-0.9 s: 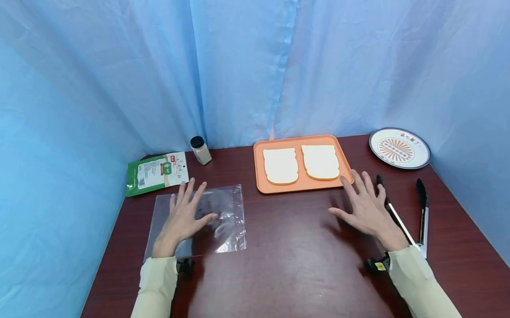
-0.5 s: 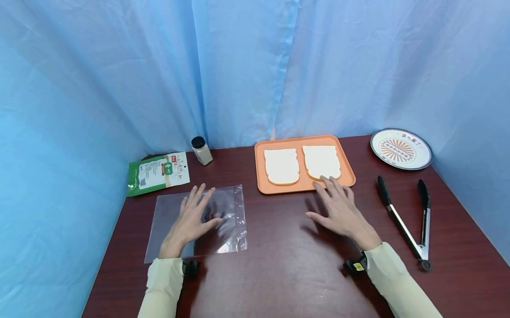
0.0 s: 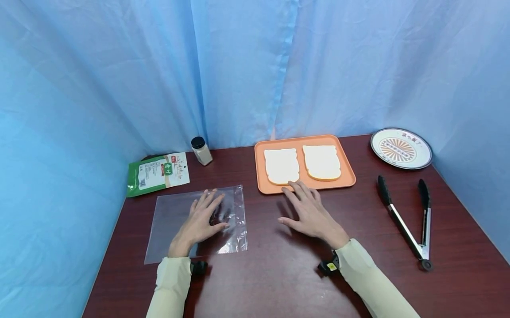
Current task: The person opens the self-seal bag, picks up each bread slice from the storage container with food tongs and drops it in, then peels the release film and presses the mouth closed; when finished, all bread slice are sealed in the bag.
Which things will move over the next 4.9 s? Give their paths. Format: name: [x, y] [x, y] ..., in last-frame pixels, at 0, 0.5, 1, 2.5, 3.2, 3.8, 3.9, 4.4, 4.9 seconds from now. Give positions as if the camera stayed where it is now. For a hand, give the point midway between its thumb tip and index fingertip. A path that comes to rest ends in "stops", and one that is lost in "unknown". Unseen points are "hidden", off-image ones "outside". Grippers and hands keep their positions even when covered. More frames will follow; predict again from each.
right hand: [284, 202] [259, 210] [245, 214] [242, 217] stops

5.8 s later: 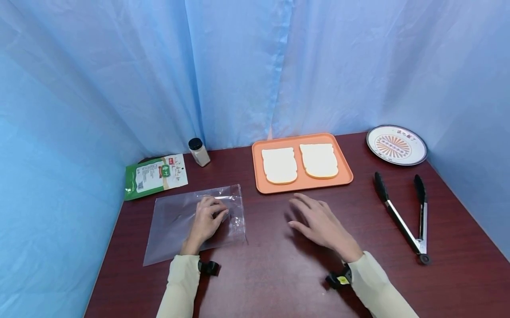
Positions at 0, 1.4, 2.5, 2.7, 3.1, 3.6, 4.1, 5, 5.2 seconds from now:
metal tongs with black tips: [411, 218] [411, 218] [411, 218] [411, 219] [411, 218] [408, 215] [386, 208] [347, 199] [343, 198]
right hand: [293, 210] [392, 199] [411, 208] [411, 209] [411, 208] [405, 204] [385, 197] [347, 191] [343, 190]

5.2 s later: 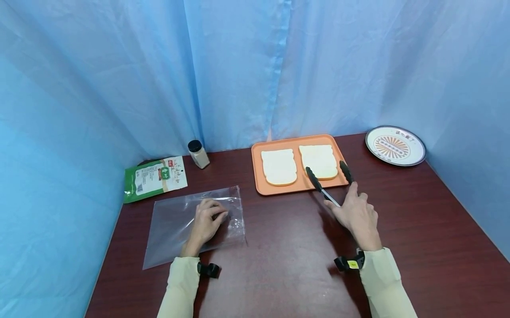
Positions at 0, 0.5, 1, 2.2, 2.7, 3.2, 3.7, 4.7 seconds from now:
metal tongs with black tips: [343, 199] [336, 195] [333, 190] [347, 194] [341, 200] [322, 209] [310, 214] [298, 208]
white bread slice: [318, 162] [318, 162] [318, 162] [315, 156] [300, 167] [276, 188] [263, 207] [251, 212]
right hand: [343, 191] [337, 189] [335, 187] [346, 189] [341, 197] [323, 208] [313, 214] [299, 209]

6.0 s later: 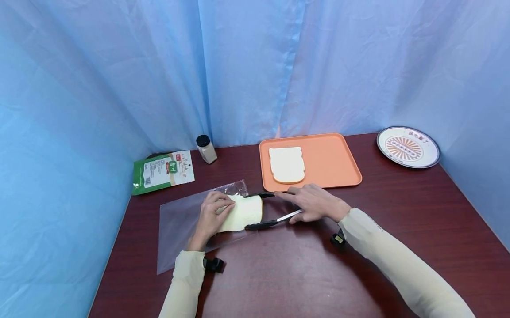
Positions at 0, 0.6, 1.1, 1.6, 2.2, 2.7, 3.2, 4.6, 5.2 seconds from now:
clear plastic self-seal bag: [202, 224] [207, 220] [209, 219] [209, 218] [213, 218] stops
metal tongs with black tips: [284, 208] [280, 208] [275, 207] [275, 208] [269, 208] [262, 208] [257, 206] [259, 207] [273, 205]
white bread slice: [237, 213] [233, 214] [230, 214] [230, 214] [224, 215] [217, 215] [212, 214] stops
right hand: [284, 208] [280, 209] [277, 209] [277, 209] [271, 210] [263, 209] [258, 207] [259, 207] [276, 206]

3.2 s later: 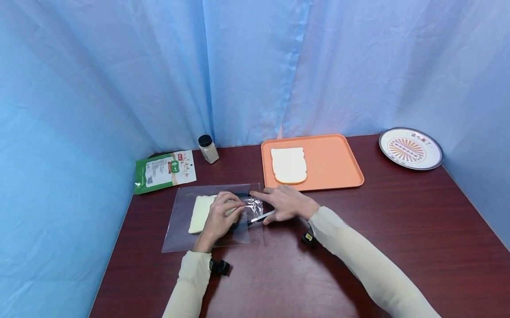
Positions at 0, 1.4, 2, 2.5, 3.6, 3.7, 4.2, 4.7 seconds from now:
metal tongs with black tips: [259, 207] [260, 207] [275, 206] [295, 207] [315, 196] [315, 197] [310, 197] [303, 193]
right hand: [260, 207] [261, 207] [278, 207] [297, 206] [317, 196] [316, 196] [310, 198] [303, 197]

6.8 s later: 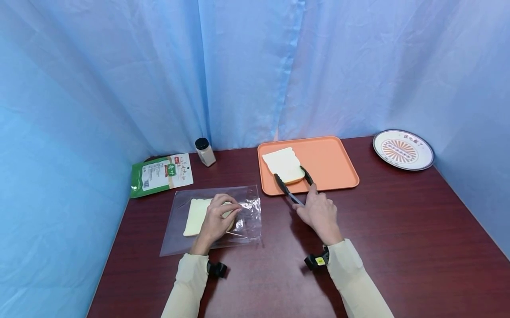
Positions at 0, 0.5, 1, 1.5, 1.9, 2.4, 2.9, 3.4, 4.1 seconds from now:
metal tongs with black tips: [304, 195] [313, 194] [327, 196] [339, 200] [348, 206] [340, 218] [332, 224] [323, 221] [309, 218]
white bread slice: [284, 165] [287, 161] [296, 164] [304, 170] [309, 176] [294, 196] [283, 210] [275, 213] [259, 213]
right hand: [307, 195] [315, 195] [329, 194] [342, 200] [351, 208] [345, 220] [338, 225] [328, 222] [312, 218]

